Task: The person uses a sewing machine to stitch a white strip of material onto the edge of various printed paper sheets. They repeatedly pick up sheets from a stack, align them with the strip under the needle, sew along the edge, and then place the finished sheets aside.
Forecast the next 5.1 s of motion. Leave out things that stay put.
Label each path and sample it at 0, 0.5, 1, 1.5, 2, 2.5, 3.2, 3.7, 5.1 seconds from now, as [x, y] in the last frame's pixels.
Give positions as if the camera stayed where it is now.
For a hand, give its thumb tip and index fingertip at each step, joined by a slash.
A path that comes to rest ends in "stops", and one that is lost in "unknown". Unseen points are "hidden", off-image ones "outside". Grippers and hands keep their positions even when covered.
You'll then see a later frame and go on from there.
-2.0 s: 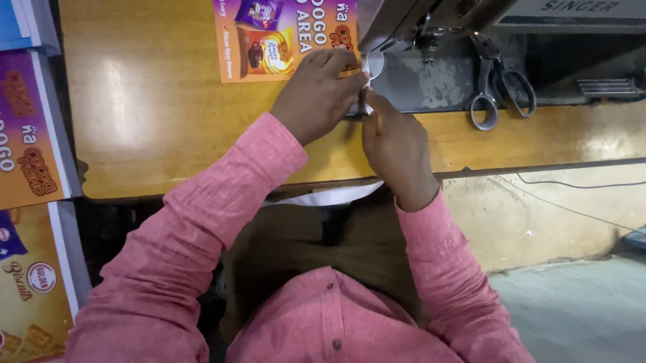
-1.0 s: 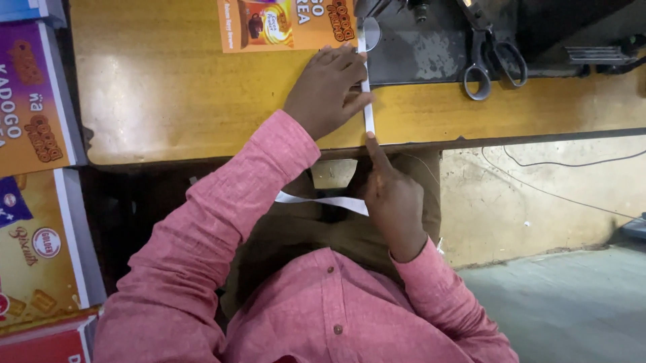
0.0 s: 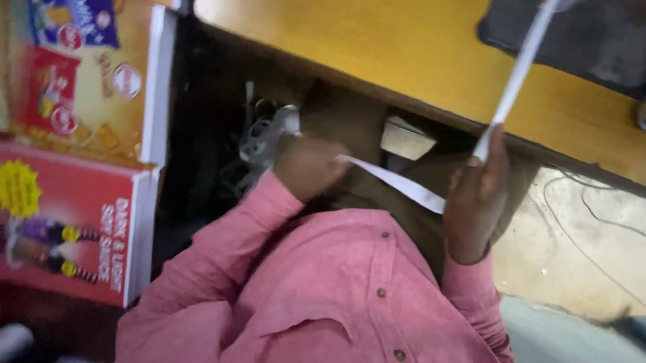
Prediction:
white fabric strip: [497, 123] [489, 132] [500, 124] [500, 127] [498, 126] [503, 130] [501, 137] [498, 127] [513, 111]
yellow Golden biscuits sheet: [86, 79] [86, 79] [86, 79] [92, 75] [85, 74] [347, 40] [430, 87] [431, 80] [453, 45]
left hand: [343, 157]/[335, 166] [240, 216]/[232, 198] [289, 134]/[296, 141] [186, 102]/[138, 71] [120, 89]/[119, 66] [407, 61]/[407, 55] [494, 116]/[501, 102] [495, 108]/[526, 73] [522, 95]/[537, 53]
right hand: [473, 163]/[494, 129] [477, 155]/[499, 122] [480, 168]/[501, 135] [474, 169]/[497, 131] [477, 170]/[496, 135] [485, 172]/[502, 137] [499, 172]/[505, 137] [484, 174]/[500, 141] [503, 140]/[520, 103]

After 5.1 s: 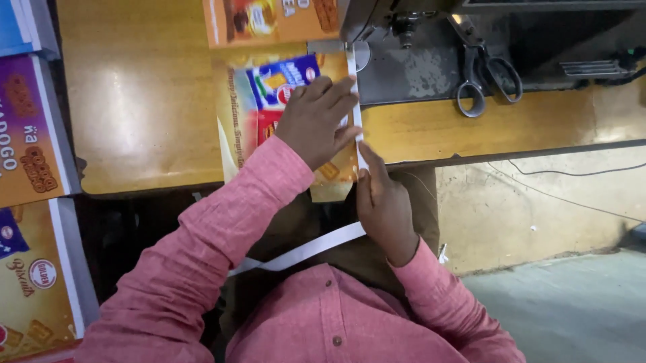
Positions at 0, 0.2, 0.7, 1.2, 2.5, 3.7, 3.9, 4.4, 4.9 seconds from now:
white fabric strip: [360, 146] [360, 138] [361, 146] [360, 145] [358, 102] [362, 154] [363, 163] [356, 173] [359, 169]
yellow Golden biscuits sheet: [288, 123] [286, 107] [286, 99] [280, 81] [274, 37] [273, 29] stops
left hand: [363, 130]/[355, 98] [358, 119]/[355, 88] [365, 132]/[354, 99] [362, 148]/[361, 132] [346, 80]/[350, 71] [369, 161]/[363, 131] [328, 175]/[323, 144] outside outside
right hand: [361, 173]/[358, 141] [364, 168]/[363, 138] [371, 195]/[365, 157] [367, 185]/[359, 152] [362, 109]/[355, 89] [368, 201]/[363, 171] [362, 201]/[365, 169] [361, 210]/[362, 182] [366, 207]/[368, 174]

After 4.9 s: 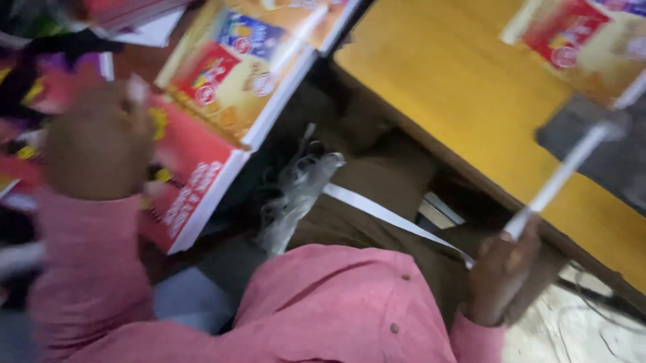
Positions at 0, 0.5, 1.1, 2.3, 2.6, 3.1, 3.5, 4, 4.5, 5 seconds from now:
white fabric strip: [533, 207] [541, 211] [538, 211] [549, 206] [551, 204] [558, 195] [547, 205] [546, 204] [556, 194] [580, 171]
red soy sauce sheet: [126, 126] [459, 118] [542, 135] [573, 133] [571, 131] [591, 107] [591, 97] [601, 95] [616, 77] [637, 59]
left hand: [134, 88]/[132, 112] [535, 144]/[559, 117] [485, 217]/[533, 189] [552, 207]/[583, 183] [545, 210]/[569, 183] [562, 188]/[581, 162] [568, 176]/[584, 154] [544, 197]/[552, 185] [552, 181]/[560, 178] [578, 151]/[581, 152]
right hand: [511, 239]/[533, 218] [524, 234]/[545, 213] [520, 241]/[539, 217] [517, 234]/[549, 208] [520, 239]/[545, 212] [538, 226]/[563, 202] [533, 236]/[557, 218] [520, 245]/[541, 216] [535, 229]/[558, 202] [567, 202]/[577, 178]

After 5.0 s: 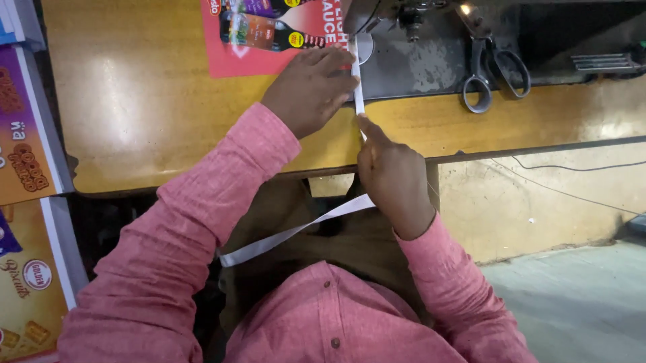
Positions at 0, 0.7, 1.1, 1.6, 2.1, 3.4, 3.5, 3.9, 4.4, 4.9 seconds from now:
white fabric strip: [360, 109] [365, 137] [368, 152] [363, 153] [361, 154] [359, 115] [359, 107] [358, 91] [365, 92] [370, 109]
red soy sauce sheet: [278, 25] [275, 41] [276, 45] [276, 45] hidden hidden hidden hidden hidden hidden
large metal scissors: [487, 56] [487, 56] [487, 56] [487, 56] [487, 56] [487, 56] [487, 56] [487, 56] [487, 56] [480, 74]
left hand: [347, 92]/[350, 90] [366, 119]/[361, 103] [373, 135]/[367, 105] [376, 150]/[363, 124] [372, 142]/[362, 121] [369, 120]/[361, 99] [367, 114]/[361, 93] [347, 97]/[356, 95] [342, 80]/[347, 80] outside
right hand: [370, 144]/[362, 118] [371, 186]/[371, 157] [372, 210]/[370, 182] [364, 205]/[359, 172] [363, 200]/[358, 167] [365, 166]/[362, 141] [366, 156]/[360, 130] [365, 125]/[359, 103] [367, 117]/[363, 97] [470, 103]/[477, 93]

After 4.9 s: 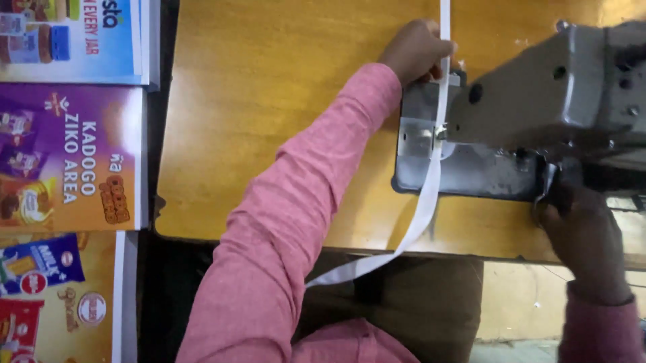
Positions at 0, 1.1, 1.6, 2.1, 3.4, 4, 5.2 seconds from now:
white fabric strip: [432, 187] [444, 182] [432, 193] [422, 173] [415, 189] [413, 209] [397, 207]
large metal scissors: [553, 184] [510, 123] [523, 139] [577, 175] stops
left hand: [450, 49]/[445, 54] [461, 68]/[449, 67] [463, 49]/[444, 17] [436, 228]/[425, 212] [443, 216]/[443, 181] [446, 243]/[437, 211] [442, 256]/[447, 233]
right hand: [542, 209]/[547, 199] [558, 140]/[560, 105] [533, 179]/[539, 164] [499, 242]/[510, 217] [434, 269]/[440, 237] [429, 286]/[433, 252] [431, 291]/[447, 265]

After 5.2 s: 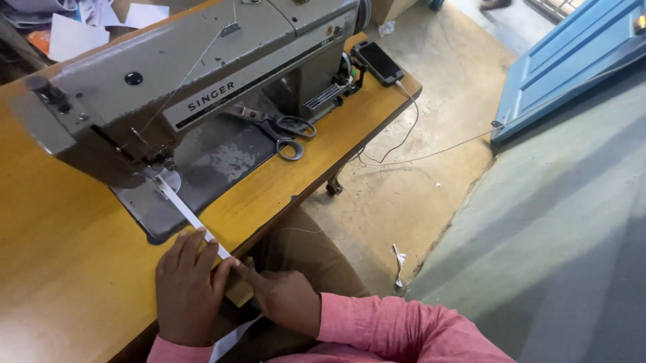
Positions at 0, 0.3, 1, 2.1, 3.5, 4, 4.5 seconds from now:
white fabric strip: [217, 247] [213, 243] [237, 243] [229, 226] hidden hidden [276, 230]
left hand: [231, 261]/[216, 244] [221, 253]/[207, 238] [229, 257]/[206, 241] [197, 220]/[181, 211] outside outside unknown
right hand: [256, 288]/[234, 264] [254, 288]/[231, 263] [246, 291]/[224, 270] [219, 272]/[193, 249] unknown

